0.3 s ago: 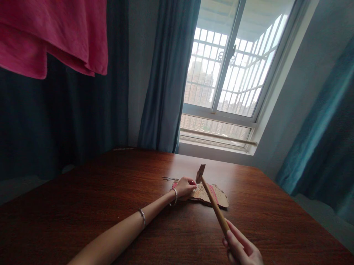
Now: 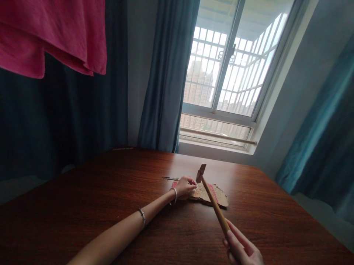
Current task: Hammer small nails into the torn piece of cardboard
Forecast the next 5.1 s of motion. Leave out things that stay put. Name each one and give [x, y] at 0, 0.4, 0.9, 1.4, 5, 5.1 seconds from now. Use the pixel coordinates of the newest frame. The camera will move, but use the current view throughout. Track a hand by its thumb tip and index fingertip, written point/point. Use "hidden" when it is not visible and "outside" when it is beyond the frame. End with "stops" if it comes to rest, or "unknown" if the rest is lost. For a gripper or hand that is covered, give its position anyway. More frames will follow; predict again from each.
wooden-handled hammer: [214, 203] [214, 202] [213, 203] [214, 202] [251, 218] [251, 218]
left hand: [196, 186]/[195, 187] [196, 187]/[195, 187] [196, 187]/[195, 188] [197, 187]/[195, 188] [167, 174]/[165, 175] [165, 175]/[164, 175]
right hand: [229, 231]/[224, 221] [228, 231]/[225, 221] [228, 230]/[224, 221] [228, 231]/[224, 221] [258, 226]/[259, 217] [241, 207]/[240, 199]

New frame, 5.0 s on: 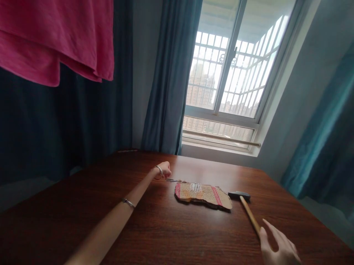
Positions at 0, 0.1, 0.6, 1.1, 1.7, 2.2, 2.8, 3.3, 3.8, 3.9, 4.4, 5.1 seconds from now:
small metal nail: hidden hidden hidden hidden hidden [197, 175] [208, 179] [203, 186] stops
left hand: [171, 176]/[169, 177] [169, 177]/[168, 177] [171, 179]/[173, 179] [171, 179]/[172, 180] [172, 175]/[174, 176] [194, 176]/[196, 177] [193, 175]/[196, 166] [194, 182]/[197, 175] [196, 184]/[198, 178] [199, 186]/[200, 179] [203, 187]/[202, 186] [202, 187]/[201, 186]
right hand: [263, 230]/[265, 220] [245, 211]/[245, 202] [211, 181]/[208, 180] [213, 185]/[210, 183] [213, 185]/[209, 183] [204, 179]/[200, 180] [208, 181]/[207, 182] [204, 186]/[202, 187] [204, 188]/[201, 189] [204, 188]/[201, 189] [204, 188]/[201, 190] [220, 184]/[218, 181]

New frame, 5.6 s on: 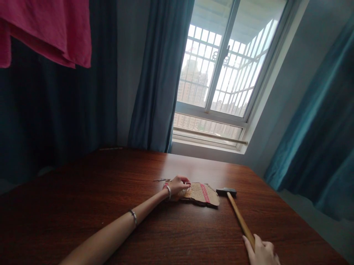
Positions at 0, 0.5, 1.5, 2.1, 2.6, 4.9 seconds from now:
wooden-handled hammer: [240, 214] [238, 209] [206, 204] [205, 204] [207, 203] hidden

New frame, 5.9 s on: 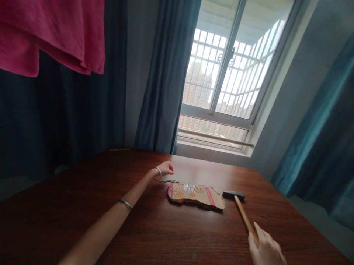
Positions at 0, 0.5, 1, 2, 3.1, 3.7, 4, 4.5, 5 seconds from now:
small metal nail: hidden hidden hidden hidden [200, 169] [197, 186] [197, 186] stops
right hand: [252, 234]/[252, 224] [207, 176]/[206, 175] [205, 172]/[202, 173] [198, 167]/[194, 163] [201, 168]/[199, 164] [198, 186]/[197, 184] [198, 186]/[196, 185] [197, 188]/[196, 188] [198, 190]/[195, 192]

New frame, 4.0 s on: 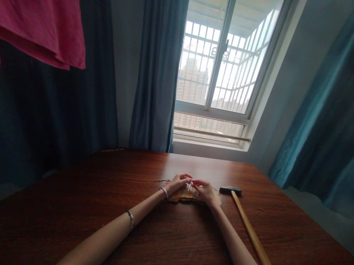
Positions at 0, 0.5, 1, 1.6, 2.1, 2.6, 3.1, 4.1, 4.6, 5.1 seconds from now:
wooden-handled hammer: [246, 219] [246, 219] [246, 219] [246, 219] [246, 218] [227, 202] [209, 202] [208, 202] [208, 203] [219, 202]
left hand: [192, 180]/[193, 179] [192, 185]/[193, 182] [193, 187]/[193, 186] stops
right hand: [193, 184]/[191, 182] [193, 186]/[191, 186] [193, 188]/[191, 190] [222, 195]/[220, 188] [251, 235]/[251, 233] [236, 220]/[234, 230] [218, 218]/[216, 229] [218, 220]/[215, 230] [217, 220]/[216, 231] [226, 222]/[223, 223]

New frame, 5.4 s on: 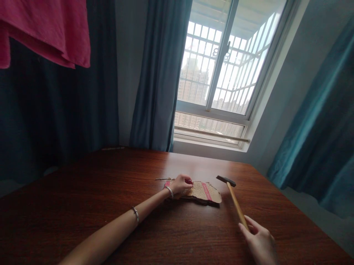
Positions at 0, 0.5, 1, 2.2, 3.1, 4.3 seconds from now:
wooden-handled hammer: [238, 208] [244, 210] stops
small metal nail: hidden hidden [163, 179] [162, 179] [188, 183] [195, 184]
left hand: [193, 186]/[192, 185] [184, 167]/[184, 170] [161, 174]/[162, 174] [156, 179]/[157, 179] [188, 186]/[185, 188] [193, 178]/[193, 180]
right hand: [241, 222]/[243, 219] [249, 226]/[250, 221] [251, 226]/[252, 221] [208, 177]/[206, 174] [193, 187]/[186, 182] [197, 185]/[194, 184]

